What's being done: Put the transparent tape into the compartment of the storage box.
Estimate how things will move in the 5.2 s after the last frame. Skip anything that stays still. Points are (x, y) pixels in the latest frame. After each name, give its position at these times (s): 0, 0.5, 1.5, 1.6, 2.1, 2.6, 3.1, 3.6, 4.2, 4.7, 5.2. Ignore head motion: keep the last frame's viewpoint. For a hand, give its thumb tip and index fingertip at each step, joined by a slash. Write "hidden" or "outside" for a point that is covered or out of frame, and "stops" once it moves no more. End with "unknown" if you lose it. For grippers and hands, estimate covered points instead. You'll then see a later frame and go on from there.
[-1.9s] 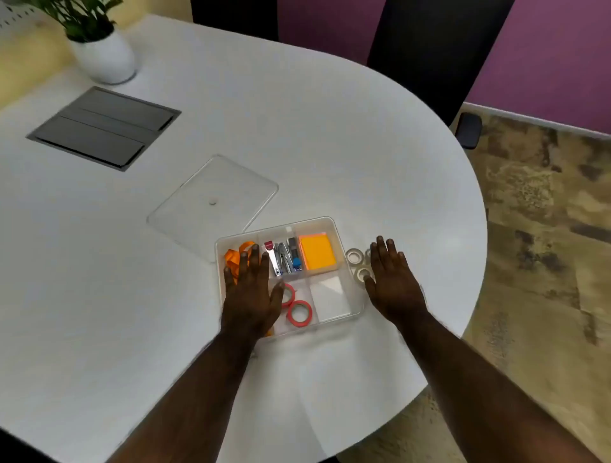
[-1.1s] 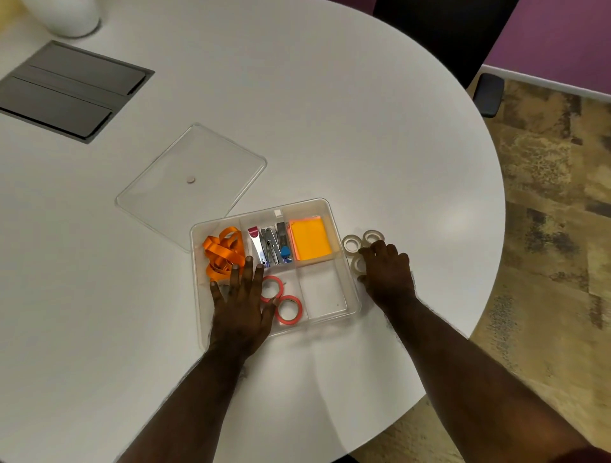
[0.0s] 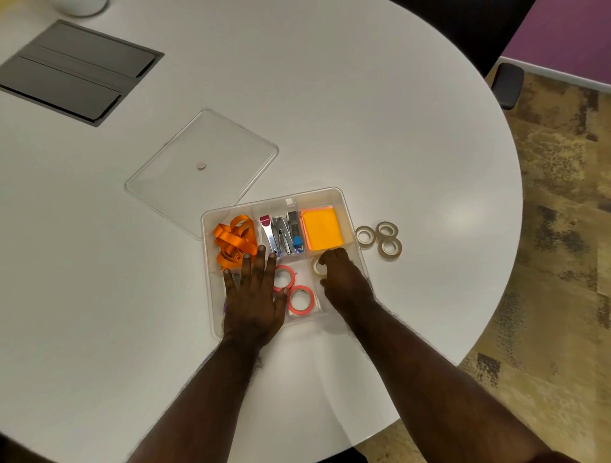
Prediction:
transparent tape roll: (387, 230) (387, 230) (340, 277) (336, 280) (340, 284) stops
transparent tape roll: (390, 247) (390, 247) (390, 247) (390, 247) (390, 247) (389, 248) (350, 262) (330, 291) (322, 265) stops
transparent tape roll: (365, 236) (365, 236) (365, 236) (365, 236) (365, 236) (365, 236) (365, 236) (365, 236) (364, 238) (355, 248) (343, 272)
right hand: (324, 281)/(322, 262) (390, 252)/(393, 233) (342, 287)/(343, 276) (340, 287)/(340, 277) (344, 269)/(340, 266) (384, 264)/(392, 241) (345, 279)/(344, 246) (329, 279)/(327, 257) (366, 249)/(364, 229) (350, 263)/(356, 234) (344, 282)/(339, 258)

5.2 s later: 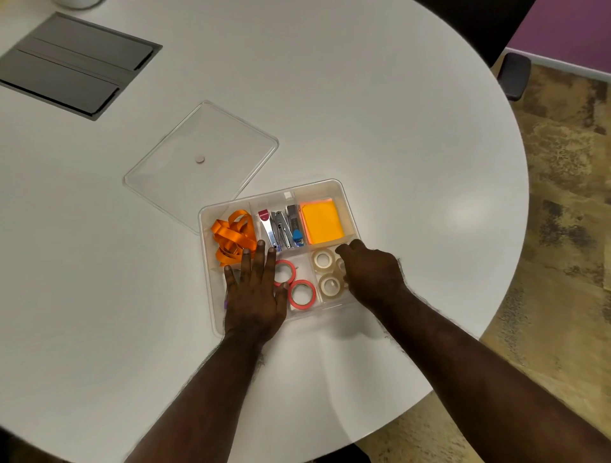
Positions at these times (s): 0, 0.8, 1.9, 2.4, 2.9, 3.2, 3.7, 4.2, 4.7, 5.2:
transparent tape roll: (344, 266) hidden hidden hidden hidden hidden (346, 267) (344, 268) (340, 276) (341, 281)
right hand: (345, 276)/(340, 252) (331, 275)/(335, 268) (344, 251)/(337, 243) (326, 266)/(329, 245) (327, 273)/(330, 241) (325, 269)/(329, 242) (358, 252)/(349, 241) (352, 269)/(344, 254) (333, 289)/(342, 259) (359, 278)/(346, 264)

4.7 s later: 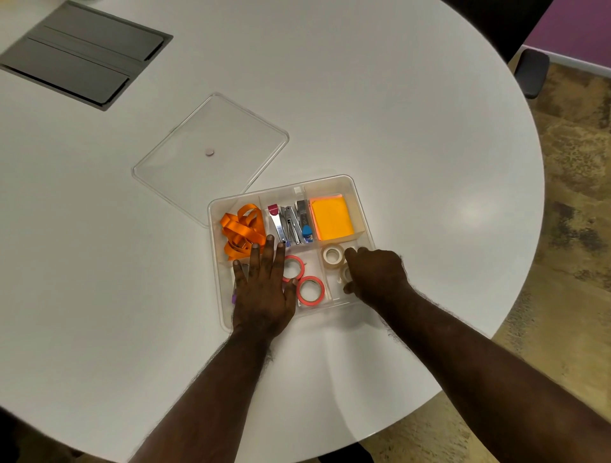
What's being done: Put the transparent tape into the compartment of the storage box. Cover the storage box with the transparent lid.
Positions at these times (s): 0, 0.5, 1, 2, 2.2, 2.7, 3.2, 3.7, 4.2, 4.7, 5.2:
transparent tape roll: (349, 273) (350, 279) (340, 283) stops
transparent plastic lid: (210, 153) (210, 153) (210, 153) (210, 153) (210, 153) (210, 153) (201, 149) (192, 144) (231, 98) (280, 230) (294, 241)
left hand: (293, 278)/(280, 244) (293, 279)/(280, 245) (293, 279)/(280, 245) (274, 263)/(258, 227) (230, 233)/(214, 200) (186, 222)/(166, 199) (146, 180)/(130, 162) (116, 145)/(120, 136) (74, 120)/(83, 113) (206, 319)/(227, 314) (235, 333)/(250, 326)
right hand: (342, 287)/(351, 256) (368, 276)/(355, 261) (364, 287)/(353, 273) (333, 237)/(329, 216) (298, 210)/(296, 190) (255, 183)/(264, 174) (244, 178)/(247, 176) (234, 160)/(253, 155) (349, 81)/(300, 107) (360, 207)/(354, 203) (366, 220)/(370, 214)

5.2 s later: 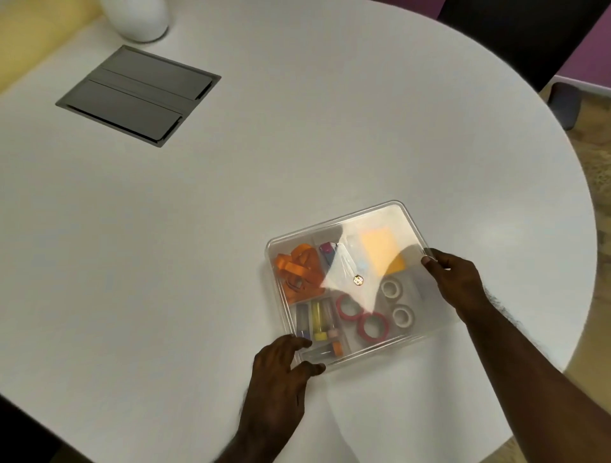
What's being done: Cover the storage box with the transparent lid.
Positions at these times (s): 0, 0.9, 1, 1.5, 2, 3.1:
left hand: (305, 375)/(321, 368) (299, 344)/(300, 336) (300, 346)/(303, 336) (299, 350)/(297, 338) (298, 350)/(295, 335) (288, 346)/(291, 338)
right hand: (425, 258)/(426, 251) (425, 289)/(419, 273) (428, 309)/(423, 287) (435, 322)/(428, 303) (396, 200)/(397, 218) (451, 336)/(444, 330)

